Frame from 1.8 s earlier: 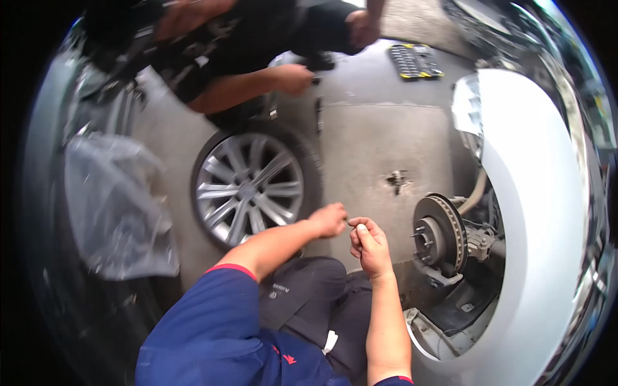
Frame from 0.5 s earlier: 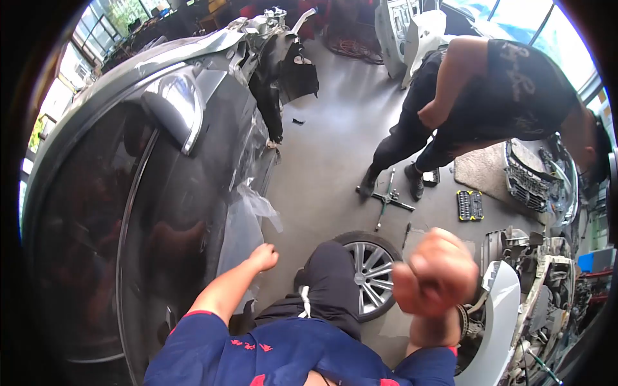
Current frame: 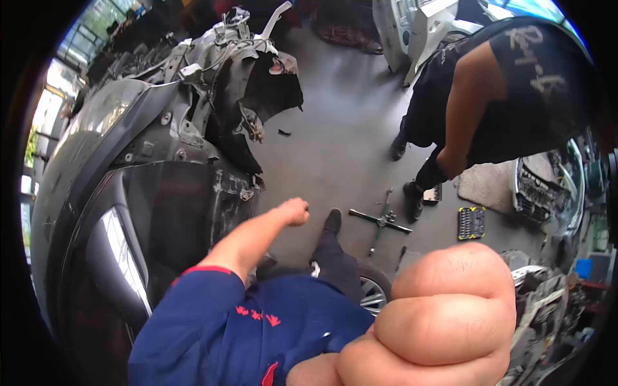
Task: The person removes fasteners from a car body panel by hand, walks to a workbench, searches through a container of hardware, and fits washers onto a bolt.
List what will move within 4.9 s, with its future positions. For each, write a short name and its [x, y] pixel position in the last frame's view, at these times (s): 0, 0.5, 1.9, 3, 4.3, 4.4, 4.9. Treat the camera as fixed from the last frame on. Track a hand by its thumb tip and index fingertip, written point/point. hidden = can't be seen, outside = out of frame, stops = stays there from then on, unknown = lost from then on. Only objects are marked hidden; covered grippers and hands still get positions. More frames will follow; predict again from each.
left hand: [305, 215]/[304, 212] [330, 100]/[331, 103] outside [174, 3]/[175, 3] outside stops
right hand: [328, 343]/outside outside outside outside outside stops

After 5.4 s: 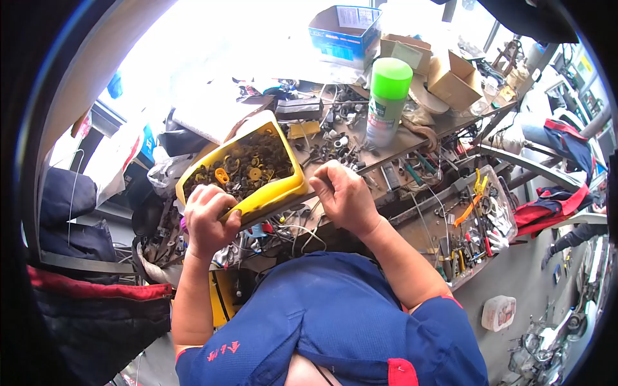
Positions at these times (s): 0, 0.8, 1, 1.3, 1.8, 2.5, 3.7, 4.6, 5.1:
flat dark gray block: [298, 109] [298, 109] [307, 108] [304, 63] [281, 57] stops
left hand: [238, 210]/[231, 206] [268, 127]/[267, 117] [304, 120]/[308, 95] [299, 73]/[305, 64] [309, 120]/[300, 107] [299, 76]/[295, 74] [307, 122]/[310, 115] [318, 121]/[315, 117] [305, 129]/[308, 123]

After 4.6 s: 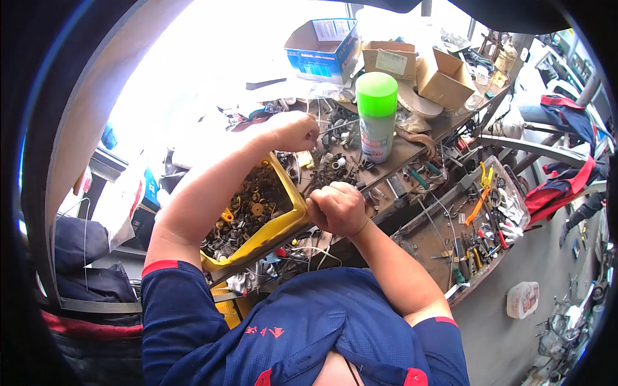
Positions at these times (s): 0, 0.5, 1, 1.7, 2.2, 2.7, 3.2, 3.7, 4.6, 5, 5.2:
small metal bolt: hidden hidden hidden hidden hidden [304, 195] [267, 265] [305, 230] hidden hidden hidden
small silver clip washer: hidden [300, 144] [292, 151] [275, 165] [253, 210] [254, 236] [260, 263] [256, 242] [261, 224] stops
left hand: [311, 144]/[308, 140] [299, 155]/[302, 147] [304, 151]/[304, 143] [271, 168]/[272, 177] [249, 216]/[252, 218] [248, 237]/[248, 234] [262, 268]/[262, 262] [259, 246]/[253, 241] [263, 230]/[256, 223] stops
right hand: [310, 198]/[317, 200] [311, 198]/[315, 198] [311, 198]/[315, 197] [307, 196]/[308, 193] [307, 196]/[299, 190] [310, 195]/[302, 190] [276, 270]/[267, 266] [319, 233]/[313, 224] [329, 201]/[328, 189] [355, 172]/[349, 152] [362, 181]/[356, 166]

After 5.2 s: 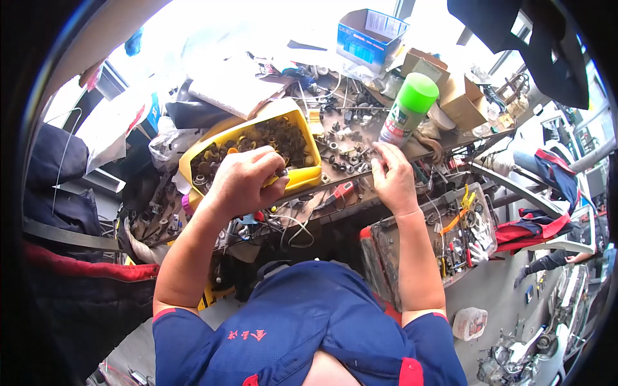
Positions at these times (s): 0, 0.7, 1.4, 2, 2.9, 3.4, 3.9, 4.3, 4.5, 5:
spray can with green cap: [408, 110] [408, 110] [411, 108] [428, 118] [431, 116] hidden hidden hidden hidden hidden
right hand: [379, 160]/[377, 145] [340, 132]/[346, 113] [382, 132]/[415, 116] [407, 145]/[443, 122] [440, 114]/[473, 104] unknown

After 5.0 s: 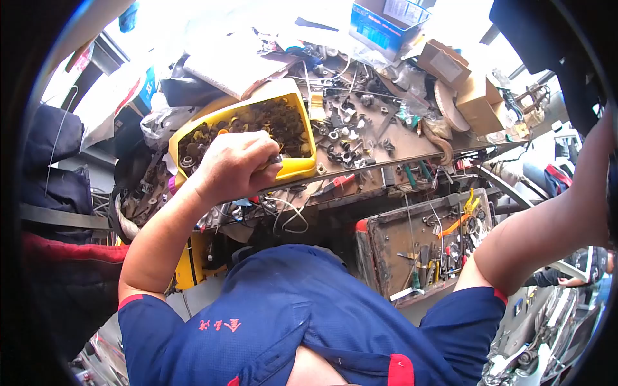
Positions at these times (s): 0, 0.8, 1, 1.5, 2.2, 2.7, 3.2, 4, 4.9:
yellow cut-open jug of hardware: [245, 133] [245, 133] [245, 133] [242, 144] [247, 136] [247, 136] [247, 136] [239, 143] [225, 153]
small silver clip washer: [276, 159] [279, 162] [279, 164] [225, 177] [218, 201] [222, 192] [227, 188] [231, 225] [148, 217]
long white plastic strip: hidden [427, 80] [436, 92] [436, 92] [436, 92] hidden hidden hidden hidden
left hand: [272, 165]/[266, 158] [275, 167]/[269, 159] [276, 168]/[268, 160] [227, 182]/[218, 178] [223, 205]/[215, 196] [220, 193]/[217, 192] [227, 191]/[233, 186] [237, 226]/[225, 220] [164, 146]/[151, 145]
right hand: [569, 102]/[571, 96] [372, 152]/[363, 140] [343, 134]/[338, 113] [295, 117]/[286, 108] [296, 285]/[334, 213] [455, 271]/[460, 262] [465, 263]/[468, 255] [272, 203]/[266, 183] [262, 141]/[253, 136]

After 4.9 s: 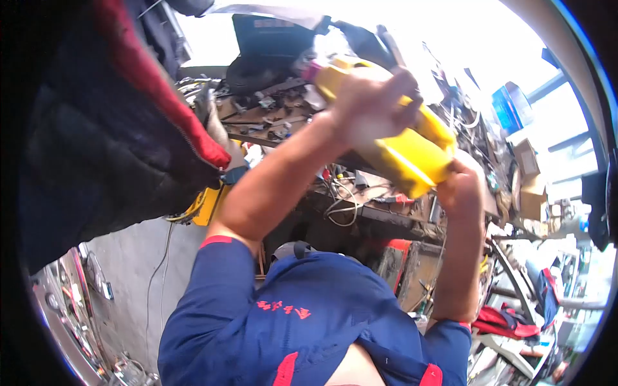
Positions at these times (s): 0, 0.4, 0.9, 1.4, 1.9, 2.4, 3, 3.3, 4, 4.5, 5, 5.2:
yellow cut-open jug of hardware: [391, 130] [339, 129] [350, 127] [384, 127] [384, 127] [384, 127] [384, 127] [384, 127] [433, 180] [428, 199] [431, 198] [434, 202]
small silver clip washer: [327, 137] [285, 110] [293, 106] [339, 117] hidden hidden hidden hidden hidden hidden hidden hidden
small ribbed yellow piece: [452, 140] [452, 140] [452, 140] [452, 140] [452, 140] [452, 140] [475, 150] [475, 155] stops
left hand: [416, 100]/[408, 89] [291, 108]/[284, 111] [299, 106]/[297, 111] [348, 118]/[338, 114] [423, 226]/[424, 216] [421, 168]/[419, 154] [421, 168]/[407, 176] [434, 168]/[418, 178] [451, 251]/[436, 258] [410, 220]/[425, 222] [413, 227]/[429, 232] [403, 204]/[417, 209]
right hand: [450, 150]/[439, 139] [357, 178]/[399, 154] [381, 194]/[370, 180] [393, 221]/[380, 217] [429, 224]/[421, 224] [473, 163]/[469, 148] [476, 165]/[477, 159] [458, 172]/[460, 167] [467, 235]/[441, 208] [465, 237]/[439, 210] [465, 240]/[446, 213] [462, 245]/[450, 215]

